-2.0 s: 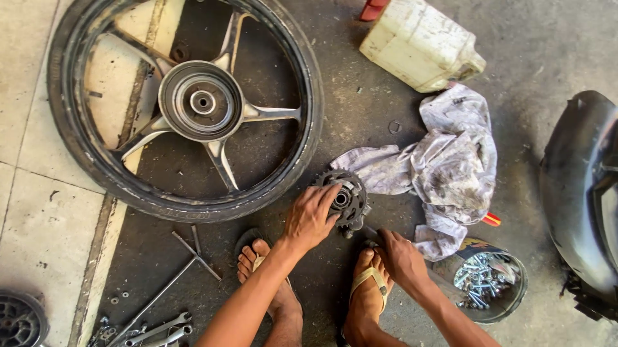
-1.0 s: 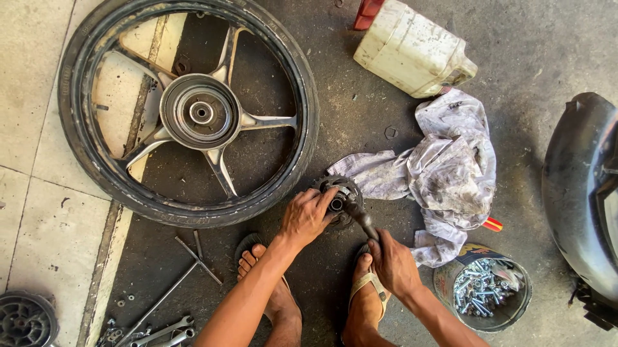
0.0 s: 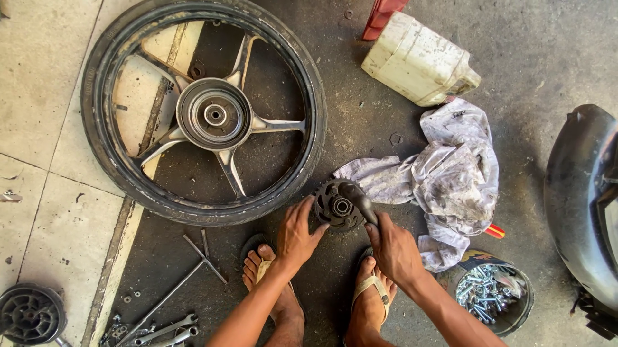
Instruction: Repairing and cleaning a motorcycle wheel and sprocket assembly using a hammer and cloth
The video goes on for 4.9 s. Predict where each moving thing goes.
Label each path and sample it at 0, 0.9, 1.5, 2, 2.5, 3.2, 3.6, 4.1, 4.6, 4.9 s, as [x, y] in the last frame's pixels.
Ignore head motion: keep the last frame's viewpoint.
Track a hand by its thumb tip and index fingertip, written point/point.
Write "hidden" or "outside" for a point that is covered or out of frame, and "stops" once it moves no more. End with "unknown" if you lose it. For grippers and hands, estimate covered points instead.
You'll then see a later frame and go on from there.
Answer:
ball-peen hammer: [367, 211] [364, 230] [350, 217] [354, 234] [368, 225] [363, 222] [353, 226] [408, 260] [408, 260] [398, 249]
metal socket extension bar: hidden hidden hidden hidden hidden hidden hidden hidden [412, 202] [359, 221]
left hand: [326, 223]/[314, 197] [325, 214]/[303, 204] [321, 222]/[311, 206] [318, 219]/[315, 207] [321, 216]/[301, 203] [319, 212]/[301, 199] [321, 212]/[310, 199] [325, 207]/[306, 195] [372, 243]/[365, 216] [360, 235]/[351, 231]
right hand: [367, 227]/[371, 224] [370, 247]/[378, 245] [354, 231]/[366, 238] [356, 242]/[365, 243] [368, 238]/[379, 240] [358, 232]/[368, 230] [359, 234]/[369, 238] [419, 220]/[420, 207] [411, 214]/[414, 203] [393, 250]/[400, 238]

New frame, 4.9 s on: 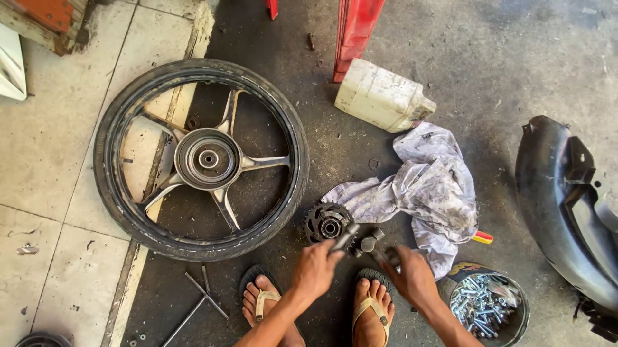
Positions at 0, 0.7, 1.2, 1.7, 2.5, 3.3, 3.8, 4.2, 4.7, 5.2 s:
ball-peen hammer: [385, 264] [387, 256] [371, 250] [372, 243] [373, 252] [378, 244] [380, 255] [422, 285] [416, 250] [375, 256]
metal socket extension bar: [344, 239] [330, 224] [329, 225] [326, 228] [322, 230] [323, 237] [331, 238] [323, 231] [330, 237] [325, 233]
left hand: [345, 251]/[339, 250] [325, 227]/[332, 214] [327, 226]/[331, 214] [330, 225]/[331, 216] [326, 225]/[329, 217] [325, 232]/[327, 221] [332, 229]/[334, 218] [326, 227]/[330, 214] [332, 231]/[334, 222] [328, 227]/[326, 218]
right hand: [381, 265]/[387, 253] [381, 272]/[392, 273] [382, 275]/[385, 257] [379, 263]/[390, 259] [381, 280]/[389, 267] [385, 279]/[389, 261] [389, 275]/[403, 278] [397, 283]/[404, 271] [413, 287]/[416, 267] [383, 278]/[394, 275]

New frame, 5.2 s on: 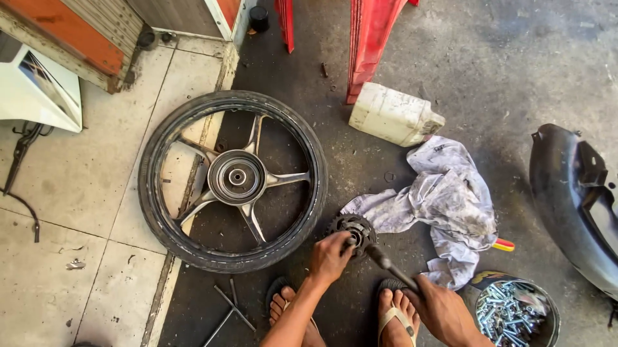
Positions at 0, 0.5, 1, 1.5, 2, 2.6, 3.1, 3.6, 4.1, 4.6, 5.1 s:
sprocket with metal hub: [351, 237] [351, 237] [357, 221] [340, 221] [352, 230] [359, 243] stops
ball-peen hammer: [398, 274] [432, 272] [431, 273] [431, 273] [432, 273] [429, 273] [429, 275] [428, 271] [395, 277] [407, 277] [415, 258]
metal socket extension bar: [349, 242] [328, 251] [329, 254] [330, 258] [330, 258] [330, 258] [325, 252] [373, 242] [364, 245] [358, 247] [357, 250]
left hand: [350, 245]/[348, 237] [342, 273]/[335, 255] [350, 235]/[346, 214] [312, 226]/[320, 206] [323, 231]/[334, 212] [353, 269]/[349, 245] [319, 266]/[315, 258] [357, 247]/[364, 236] [357, 250]/[361, 235] [353, 248]/[357, 235] [355, 253]/[356, 242]
right hand: [408, 296]/[419, 293] [437, 292]/[447, 285] [436, 293]/[445, 281] [435, 294]/[443, 285] [436, 294]/[445, 284] [434, 294]/[443, 282] [433, 296]/[441, 286] [424, 295]/[429, 286] [408, 303]/[410, 287] [401, 282]/[403, 281] [431, 299]/[435, 292]

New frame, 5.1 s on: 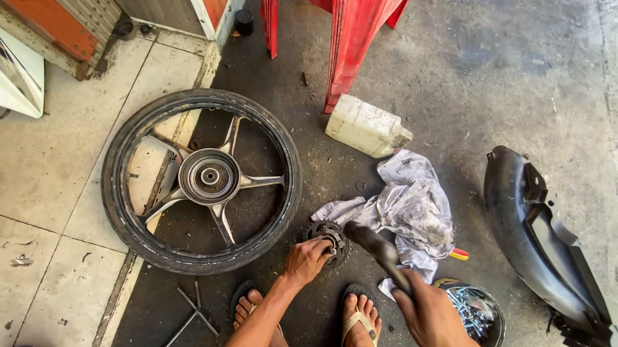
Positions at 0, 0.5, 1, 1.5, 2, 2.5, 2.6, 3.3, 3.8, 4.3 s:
sprocket with metal hub: [325, 244] [325, 244] [325, 244] [325, 244] [325, 244] [338, 242] [336, 242] [335, 243] [354, 270] [327, 275]
ball-peen hammer: [384, 256] [370, 264] [400, 288] [393, 255] [395, 261] [389, 274] [387, 277] [389, 283] stops
metal socket extension bar: [329, 248] [330, 244] [332, 246] [333, 245] [308, 237] [282, 271] stops
stained white cloth: [409, 208] [409, 208] [409, 208] [409, 208] [409, 208] [409, 208] [409, 208] [418, 203] [528, 179] [466, 191]
left hand: [328, 254]/[329, 242] [326, 250]/[329, 239] [329, 248]/[333, 236] [331, 247]/[333, 239] [319, 244]/[315, 243] [339, 258]/[331, 248] [339, 258]/[328, 249] [345, 276]/[329, 249] [346, 270]/[338, 271] [315, 296]/[311, 243]
right hand: [398, 297]/[402, 290] [378, 287]/[388, 290] [396, 296]/[399, 284] [394, 292]/[395, 284] [395, 283]/[402, 285] [395, 297]/[403, 289] [395, 296]/[402, 287] [465, 230]/[463, 232] [554, 206]/[564, 194] [382, 234]/[387, 230]

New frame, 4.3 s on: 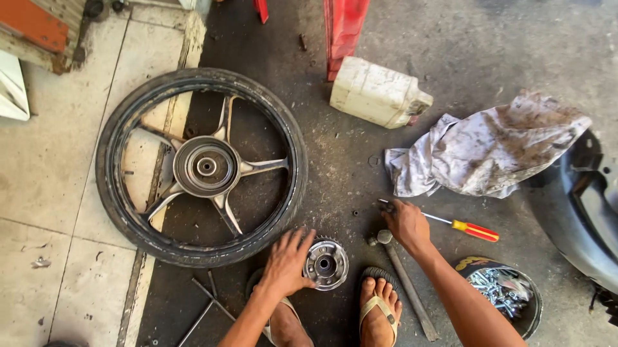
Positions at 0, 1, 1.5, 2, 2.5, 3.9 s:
sprocket with metal hub: [324, 263] [327, 243] [329, 242] [331, 242] [326, 238] [326, 238]
stained white cloth: [488, 149] [488, 149] [488, 149] [488, 149] [488, 149] [359, 188]
left hand: [314, 284]/[308, 229] [323, 271]/[314, 220] [320, 274]/[312, 222] [320, 273]/[313, 222] [255, 246]/[279, 232] [372, 226]/[364, 213]
right hand: [385, 216]/[391, 210] [331, 246]/[331, 246] [333, 247]/[334, 247] [331, 246]/[333, 246] [344, 253]/[342, 236] [367, 198]/[355, 198]

